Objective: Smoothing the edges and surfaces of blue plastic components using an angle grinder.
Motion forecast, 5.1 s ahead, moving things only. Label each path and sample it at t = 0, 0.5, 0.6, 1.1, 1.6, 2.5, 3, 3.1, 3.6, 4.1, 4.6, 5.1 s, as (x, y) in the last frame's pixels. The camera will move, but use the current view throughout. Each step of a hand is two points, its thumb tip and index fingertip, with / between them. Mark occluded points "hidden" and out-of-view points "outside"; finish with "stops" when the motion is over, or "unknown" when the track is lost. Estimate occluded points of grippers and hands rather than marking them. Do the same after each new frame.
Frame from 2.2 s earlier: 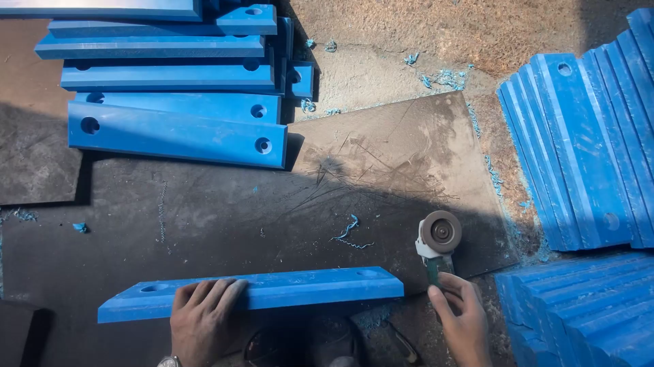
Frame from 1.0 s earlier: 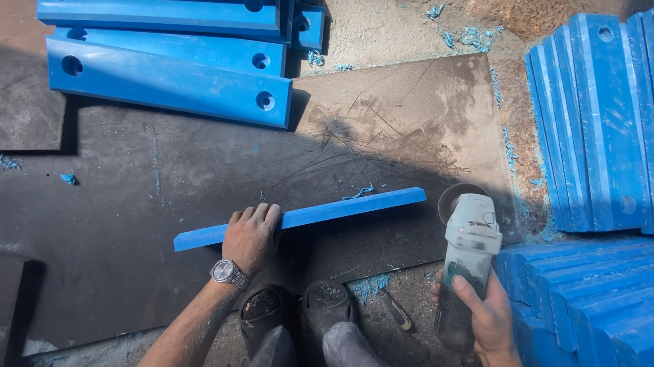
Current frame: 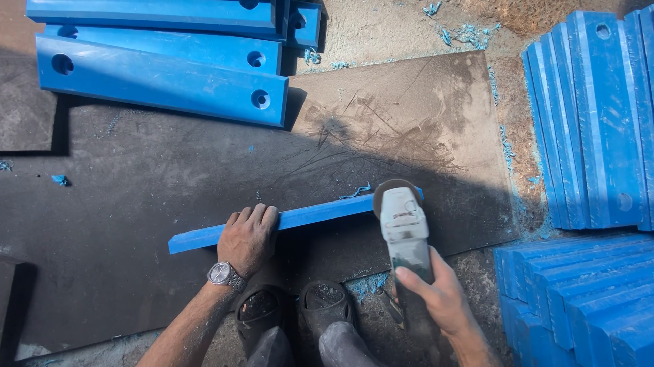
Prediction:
blue plastic bar with two holes: (296, 217) (296, 217) (298, 218) (358, 199) (359, 205) (361, 202) (354, 203) (355, 203) (356, 200) (354, 202) stops
angle grinder: (409, 250) (461, 245) (480, 253) (461, 248) (425, 247) (397, 254) (317, 269) (346, 263) (288, 276) (309, 274) (378, 262) (538, 241)
left hand: (271, 227)/(271, 214) (269, 227)/(270, 213) (271, 225)/(273, 212) (292, 220)/(298, 200) (263, 238)/(263, 214) (255, 235)/(260, 212) (245, 238)/(251, 214) (247, 237)/(252, 214) (252, 232)/(249, 213) (250, 234)/(253, 214) stops
right hand: (403, 268)/(403, 250) (456, 251)/(448, 242) (478, 251)/(467, 244) (460, 260)/(451, 238) (425, 257)/(419, 236) (399, 264)/(394, 243) (311, 290)/(311, 257) (345, 282)/(341, 258) (286, 302)/(287, 258) (310, 291)/(308, 260) (382, 266)/(370, 252) (549, 244)/(520, 229)

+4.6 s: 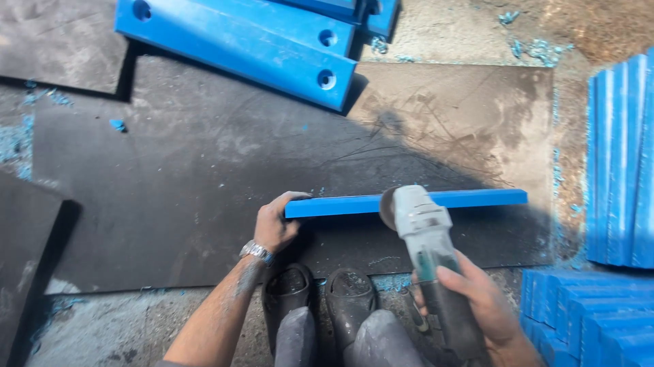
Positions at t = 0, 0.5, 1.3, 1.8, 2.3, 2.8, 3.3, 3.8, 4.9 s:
blue plastic bar with two holes: (405, 203) (405, 203) (601, 301) (576, 290) (566, 292) (564, 286) (559, 285) (569, 289) (619, 318)
angle grinder: (433, 265) (602, 274) outside outside outside outside outside outside outside
left hand: (294, 214)/(307, 194) (297, 218)/(311, 196) (540, 307)/(617, 284) (516, 305)/(590, 282) (529, 314)/(609, 293) (526, 306)/(600, 287) (517, 304)/(598, 285) (513, 303)/(595, 284) (557, 338)/outside
right hand: (440, 270)/(422, 254) (616, 279)/(581, 258) outside/(615, 352) outside/(612, 354) outside/(588, 357) outside/(602, 361) outside/(602, 357) outside/(627, 352) outside

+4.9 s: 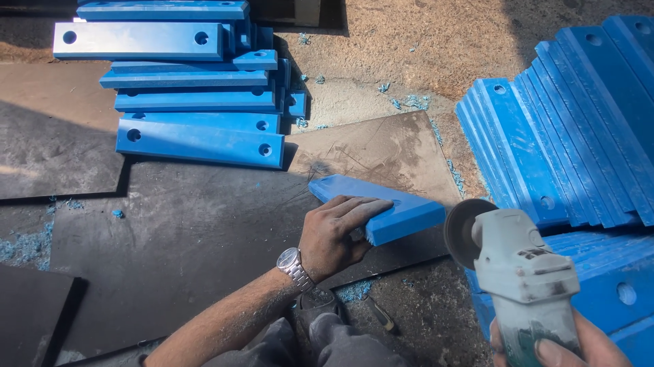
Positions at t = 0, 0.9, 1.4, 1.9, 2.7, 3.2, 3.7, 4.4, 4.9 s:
blue plastic bar with two holes: (384, 209) (383, 203) (364, 187) (278, 242) (287, 238) stops
angle grinder: (524, 285) (536, 290) (494, 280) (453, 280) (416, 249) (409, 236) (405, 237) (366, 240) (395, 236)
left hand: (376, 238)/(389, 201) (354, 226)/(368, 189) (313, 195)/(319, 175) (302, 248)/(307, 233) (276, 244)/(273, 233) stops
right hand: (536, 331)/(527, 292) (542, 320)/(531, 293) (483, 309)/(474, 285) (442, 297)/(448, 284) (401, 252)/(409, 244) (394, 239)/(402, 234) (389, 239)/(399, 233) (351, 247)/(360, 236) (379, 236)/(388, 232)

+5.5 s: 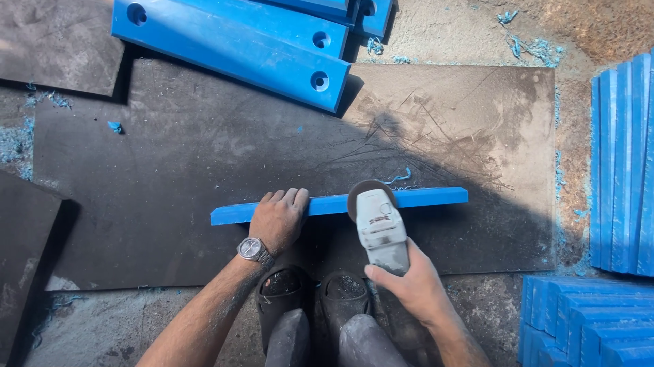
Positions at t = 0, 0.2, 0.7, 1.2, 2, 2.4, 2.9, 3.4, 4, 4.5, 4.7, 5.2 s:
blue plastic bar with two holes: (339, 205) (338, 206) (393, 191) (406, 195) (407, 192) (402, 192) (399, 190) (400, 192) (402, 193) (402, 195) (408, 193) (375, 202)
angle grinder: (385, 250) (439, 252) (442, 253) (430, 248) (393, 261) (441, 250) (337, 276) (327, 276) (352, 273) (476, 245) (488, 254) (402, 257)
left hand: (299, 208)/(299, 198) (247, 217)/(250, 203) (303, 219)/(308, 201) (299, 238)/(309, 207) (299, 234)/(307, 208) (298, 231)/(305, 209) (296, 232)/(299, 211) (294, 233)/(298, 210) (295, 235)/(301, 209) (296, 234)/(304, 208) (317, 235)/(320, 207) (284, 245)/(297, 210)
right hand: (368, 270)/(380, 242) (418, 258)/(425, 245) (427, 261)/(430, 248) (410, 255)/(419, 236) (372, 278)/(382, 247) (420, 260)/(424, 249) (323, 303)/(331, 267) (315, 299)/(326, 263) (348, 293)/(348, 268) (468, 244)/(458, 237) (486, 257)/(477, 240) (397, 271)/(388, 251)

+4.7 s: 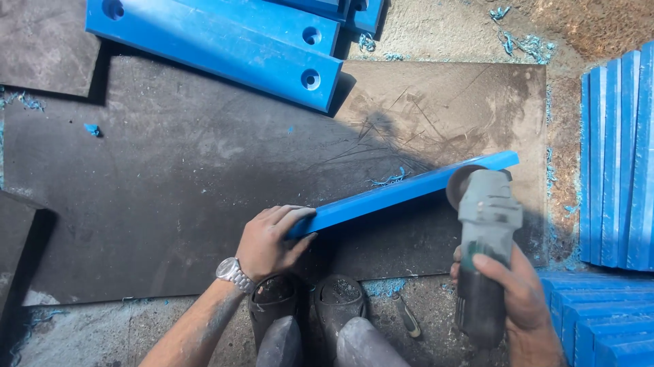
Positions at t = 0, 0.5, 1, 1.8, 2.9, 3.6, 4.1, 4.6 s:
blue plastic bar with two holes: (403, 191) (369, 199) (356, 202) (495, 242) (595, 314) (573, 299) (570, 289) (592, 297)
angle grinder: (485, 251) (399, 257) (528, 243) (573, 323) outside outside outside outside
left hand: (310, 238)/(312, 208) (277, 248)/(288, 212) (261, 259)/(270, 218) (482, 257)/(548, 205) (542, 332)/(609, 316) (546, 325)/(620, 307) (540, 330)/(622, 316) (564, 348)/(625, 326)
right hand: (483, 254)/(474, 236) (394, 273)/(384, 251) (528, 234)/(513, 224) (563, 365)/(547, 296) outside/(617, 364) outside/(577, 360) outside outside/(546, 361)

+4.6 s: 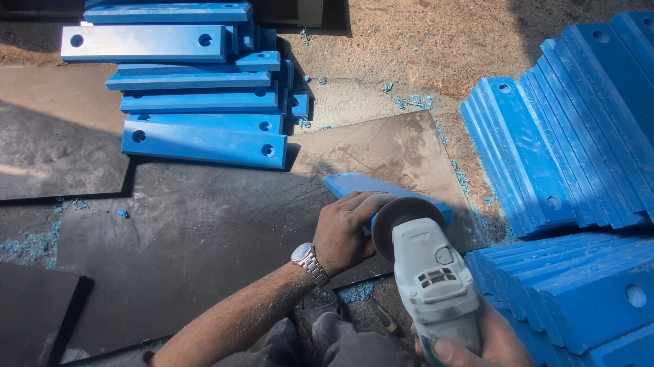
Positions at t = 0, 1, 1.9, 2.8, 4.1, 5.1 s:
blue plastic bar with two holes: (382, 196) (396, 208) (403, 212) (315, 211) (308, 242) (328, 241)
angle grinder: (433, 285) (527, 294) (559, 292) (463, 293) (415, 268) (401, 256)
left hand: (393, 233)/(395, 201) (391, 232)/(404, 202) (397, 240)/(415, 205) (330, 208)/(329, 194) (266, 258)/(271, 238) (256, 285)/(264, 239)
right hand: (442, 341)/(440, 285) (534, 326)/(509, 287) (577, 301)/(532, 301) (453, 312)/(453, 300) (403, 280)/(405, 275) (404, 273)/(397, 257)

